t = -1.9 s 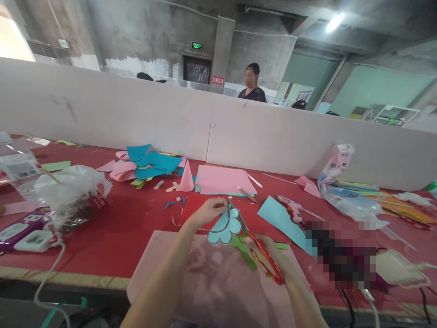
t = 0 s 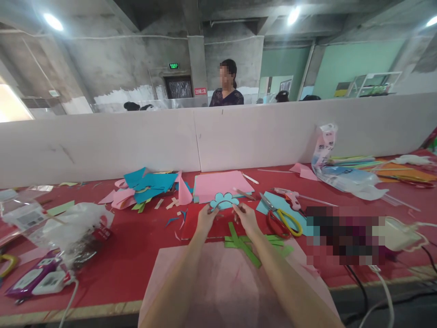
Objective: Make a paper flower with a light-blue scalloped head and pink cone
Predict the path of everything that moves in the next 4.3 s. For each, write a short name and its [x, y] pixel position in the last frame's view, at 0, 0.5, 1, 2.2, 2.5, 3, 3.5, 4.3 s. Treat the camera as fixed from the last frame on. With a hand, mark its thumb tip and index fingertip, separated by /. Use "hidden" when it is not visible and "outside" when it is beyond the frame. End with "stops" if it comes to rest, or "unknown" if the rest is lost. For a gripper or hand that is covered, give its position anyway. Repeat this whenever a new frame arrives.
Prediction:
light-blue scalloped paper flower: [225, 201] [225, 201] [225, 203] [219, 204] [220, 204] [225, 214] [224, 212] [224, 209]
left hand: [220, 207]/[218, 206] [217, 205]/[217, 208] [217, 205]/[215, 206] [218, 203]/[217, 198] [218, 204]/[219, 199] [220, 207]/[220, 206] [216, 204]/[215, 208] [211, 201]/[212, 207]

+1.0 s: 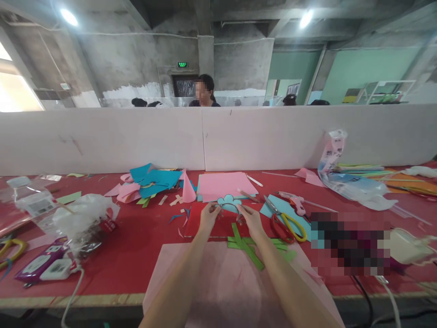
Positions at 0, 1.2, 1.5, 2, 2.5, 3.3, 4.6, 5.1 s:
light-blue scalloped paper flower: [229, 203] [223, 204] [224, 204] [228, 214] [228, 213] [227, 209] [230, 207] [221, 197]
right hand: [239, 206]/[237, 211] [235, 210]/[236, 212] [233, 211]/[239, 216] [240, 206]/[242, 212] [240, 206]/[242, 212] [241, 206]/[240, 210] [239, 207]/[240, 211] [244, 204]/[244, 200]

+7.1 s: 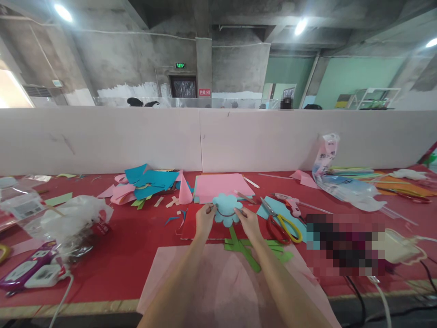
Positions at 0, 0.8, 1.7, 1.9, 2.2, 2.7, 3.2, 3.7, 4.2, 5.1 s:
light-blue scalloped paper flower: [227, 209] [220, 206] [211, 196] [213, 194] [218, 194] [221, 198] [223, 201] [224, 203] [223, 204] [219, 204]
scissors with red and yellow handles: [278, 220] [276, 219] [250, 223] [241, 224] [243, 224] [246, 227] [247, 225] [247, 225] [247, 226] [249, 230]
left hand: [218, 206]/[218, 209] [217, 207]/[217, 206] [207, 198]/[207, 204] [208, 195]/[209, 199] [212, 195]/[212, 197] [216, 198]/[216, 203] [217, 202]/[216, 208] [219, 204]/[219, 205] [218, 204]/[218, 208] [213, 202]/[213, 206]
right hand: [237, 209]/[239, 217] [278, 223]/[282, 218] unknown

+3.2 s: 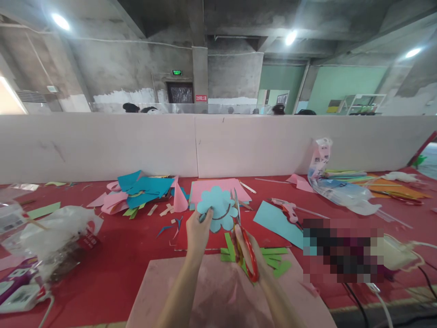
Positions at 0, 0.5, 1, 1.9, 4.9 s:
scissors with red and yellow handles: [242, 235] [243, 235] [243, 236] [245, 240] [248, 244]
right hand: [235, 228]/[235, 241] [233, 226]/[234, 239] [235, 228]/[235, 243] [237, 234]/[239, 248] [242, 239]/[238, 241]

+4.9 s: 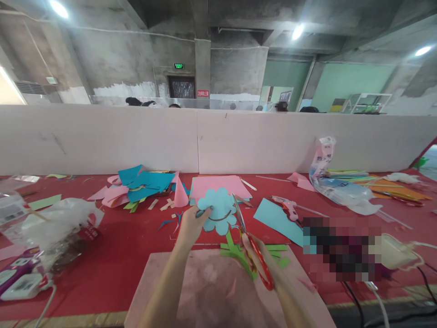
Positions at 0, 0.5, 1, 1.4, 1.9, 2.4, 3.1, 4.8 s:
light-blue scalloped paper flower: [217, 210] [217, 211] [209, 207] [216, 213] [218, 216] [224, 213] [221, 213] [223, 218]
scissors with red and yellow handles: [249, 240] [249, 240] [269, 235] [286, 224] [286, 229] stops
left hand: [211, 209]/[211, 212] [211, 208]/[210, 214] [204, 207]/[204, 208] [210, 213]/[211, 213] [213, 214]/[214, 217] [211, 214]/[212, 216] [213, 214]/[214, 214] [179, 180]/[177, 180]
right hand: [242, 235]/[238, 236] [240, 238]/[241, 249] [259, 230]/[273, 241] [286, 230]/[290, 230] [231, 213]/[230, 214] [237, 212]/[236, 215] [233, 215]/[235, 222] [236, 215]/[235, 222]

